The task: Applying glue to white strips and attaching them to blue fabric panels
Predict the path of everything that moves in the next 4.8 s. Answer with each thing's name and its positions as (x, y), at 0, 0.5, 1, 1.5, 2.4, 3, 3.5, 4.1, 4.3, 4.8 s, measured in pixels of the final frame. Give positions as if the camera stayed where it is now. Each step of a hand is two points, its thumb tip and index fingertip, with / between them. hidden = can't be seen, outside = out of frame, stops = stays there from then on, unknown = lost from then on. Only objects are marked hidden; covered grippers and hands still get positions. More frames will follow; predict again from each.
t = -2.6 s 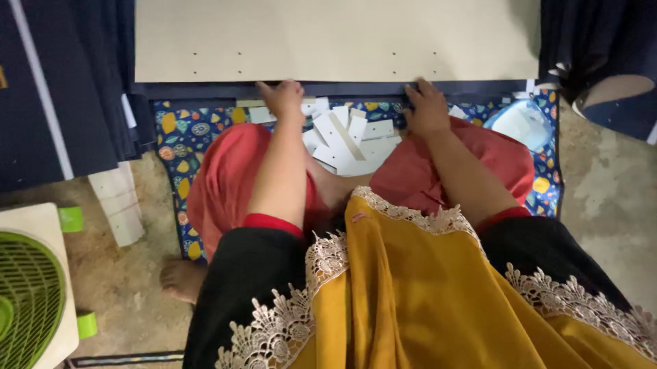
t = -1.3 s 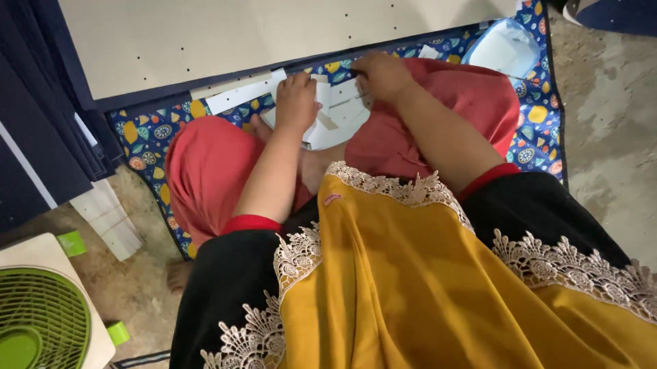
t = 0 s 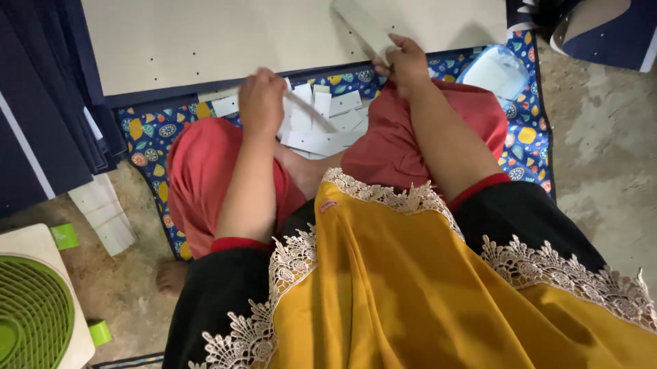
white strip with two holes: (364, 29) (319, 40) (329, 21) (342, 24) stops
white strip with two holes: (305, 108) (311, 80) (309, 26) (322, 29) (318, 13) stops
thin glue brush: hidden hidden hidden hidden hidden (495, 105) (500, 91) (480, 69) (476, 70) (480, 61)
left hand: (278, 91)/(283, 89) (268, 69)/(282, 71) (326, 80)/(330, 55) (330, 85)/(324, 64) (326, 77)/(331, 60) (325, 82)/(326, 59) (325, 81)/(326, 58) (333, 90)/(329, 62) stops
right hand: (389, 52)/(390, 36) (350, 76)/(345, 77) (330, 82)/(328, 69) (356, 66)/(362, 62) (370, 50)/(369, 61) (500, 105)/(513, 103) (498, 92)/(509, 83) (478, 66)/(484, 64) (476, 67)/(481, 67) (493, 55)/(497, 57)

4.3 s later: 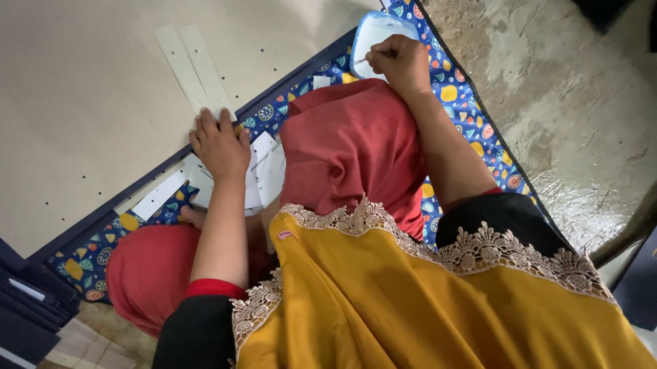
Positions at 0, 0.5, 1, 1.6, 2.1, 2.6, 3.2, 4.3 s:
thin glue brush: (370, 57) (368, 49) (297, 13) (220, 37) (223, 73) (199, 66) (199, 57) (197, 48)
left hand: (243, 131)/(225, 111) (240, 131)/(224, 112) (236, 142)/(217, 120) (222, 132)/(230, 117) (219, 129)/(230, 120) (218, 125)/(211, 105) (222, 124)/(217, 109) (237, 121)/(214, 105)
right hand: (368, 56)/(373, 53) (378, 39)/(382, 38) outside (230, 16)/(232, 13) (224, 58)/(220, 58) (206, 50)/(207, 50) (203, 43)/(202, 40) (201, 43)/(200, 42)

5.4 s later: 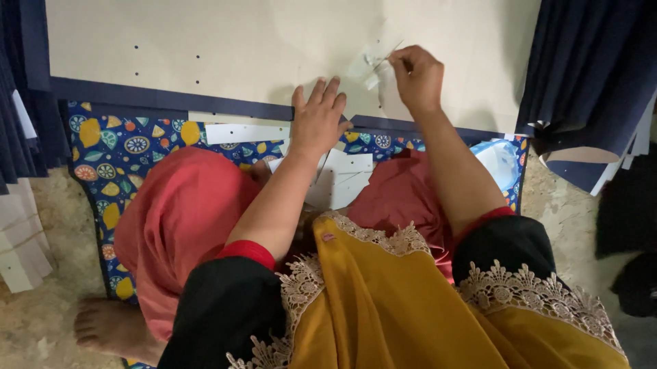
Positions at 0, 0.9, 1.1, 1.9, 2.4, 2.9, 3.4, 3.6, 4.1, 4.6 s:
white strip with two holes: (370, 83) (370, 83) (370, 83) (370, 83) (370, 83) (378, 93) (424, 118) (427, 114) (427, 100) (404, 102)
thin glue brush: (380, 59) (382, 87) (400, 70) (392, 67) (500, 119) (491, 166) (496, 177) stops
left hand: (350, 122)/(340, 96) (347, 126)/(350, 106) (346, 124)/(349, 106) (346, 122)/(349, 106) (343, 122)/(341, 119) (364, 112)/(363, 113) (426, 85)/(428, 98) (439, 87)/(439, 91) (390, 42)/(392, 28) (357, 88)/(355, 78)
right hand: (392, 57)/(392, 56) (393, 83)/(390, 85) (415, 67)/(413, 67) (403, 63)/(402, 64) (522, 120)/(526, 120) (521, 153)/(523, 151) (450, 109)/(444, 106) (452, 98)/(456, 102) (491, 107)/(486, 103) (451, 105)/(458, 93)

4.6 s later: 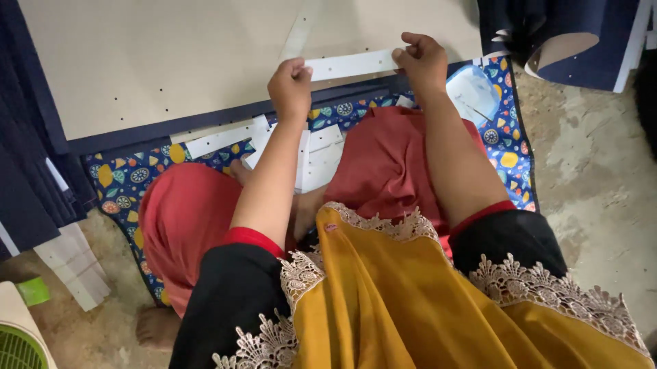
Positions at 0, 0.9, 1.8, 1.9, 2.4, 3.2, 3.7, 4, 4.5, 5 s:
white strip with two holes: (299, 34) (299, 34) (299, 34) (299, 34) (299, 34) (299, 34) (299, 34) (300, 43) (271, 25) (201, 52)
left hand: (307, 69)/(303, 61) (307, 81)/(310, 71) (310, 85)/(319, 77) (309, 88)/(318, 81) (335, 98)/(324, 72) (335, 100)/(324, 72) (334, 85)/(321, 79) (298, 87)/(282, 83) (280, 69)/(278, 61) (178, 77)/(179, 70)
right hand: (397, 52)/(402, 38) (386, 61)/(387, 53) (387, 62)/(387, 59) (388, 62)/(386, 58) (358, 85)/(355, 77) (370, 104)/(385, 60) (365, 91)/(363, 64) (373, 86)/(364, 79) (282, 67)/(279, 69) (253, 27)/(258, 33)

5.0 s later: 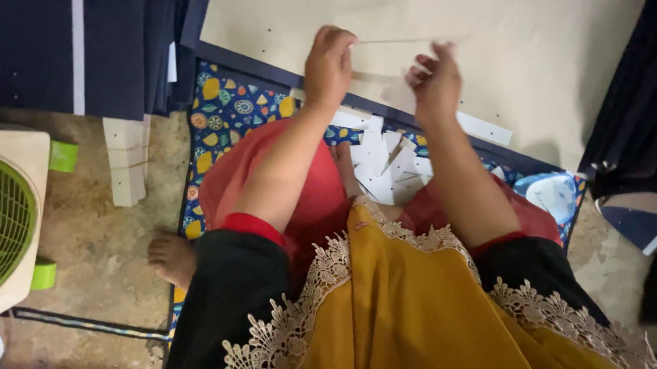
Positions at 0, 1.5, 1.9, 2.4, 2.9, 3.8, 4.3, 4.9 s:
white strip with two holes: (400, 41) (287, 56) (290, 58) (293, 59) (287, 54) (279, 52) stops
left hand: (346, 45)/(354, 40) (248, 48)/(253, 41) (253, 52)/(254, 50) (281, 49)/(258, 47) (279, 53)/(260, 44) (288, 66)/(271, 38) (293, 73)/(295, 47) (281, 74)/(268, 41)
right hand: (439, 43)/(435, 50) (330, 71)/(331, 63) (331, 71)/(332, 63) (332, 73)/(331, 64) (334, 72)/(332, 79) (326, 80)/(324, 73) (309, 81)/(303, 62) (317, 86)/(301, 64)

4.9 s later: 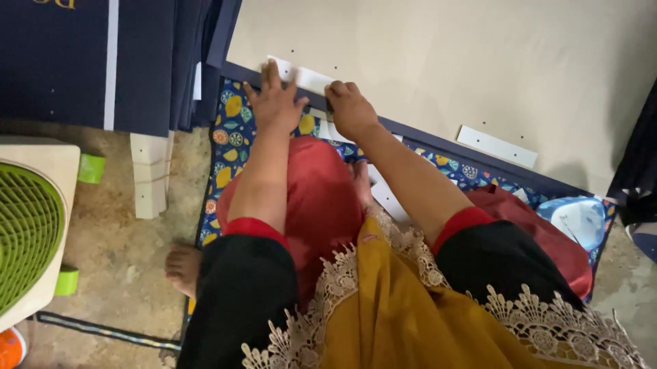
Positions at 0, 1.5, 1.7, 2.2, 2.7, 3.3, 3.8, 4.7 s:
white strip with two holes: (497, 147) (524, 144) (502, 117) (417, 102) (429, 113) (426, 100) (413, 38) (375, 81)
white strip with two holes: (305, 79) (327, 75) outside outside outside outside hidden hidden
large navy panel with beige backing: (441, 67) (538, 30) outside outside (536, 14) (542, 14) (551, 62) (520, 107)
left hand: (308, 99)/(296, 67) (433, 137)/(431, 93) (421, 79)/(412, 39) (467, 172)/(468, 125) (452, 149)/(468, 115) (469, 157)/(478, 121) (425, 150)/(438, 122) (392, 101)/(394, 101)
right hand: (342, 110)/(327, 88) (531, 145)/(536, 140) (511, 147)/(518, 137) (490, 157)/(493, 132) (477, 173)/(480, 156) (511, 154)/(538, 154) (443, 140)/(436, 140) (454, 156)/(477, 118)

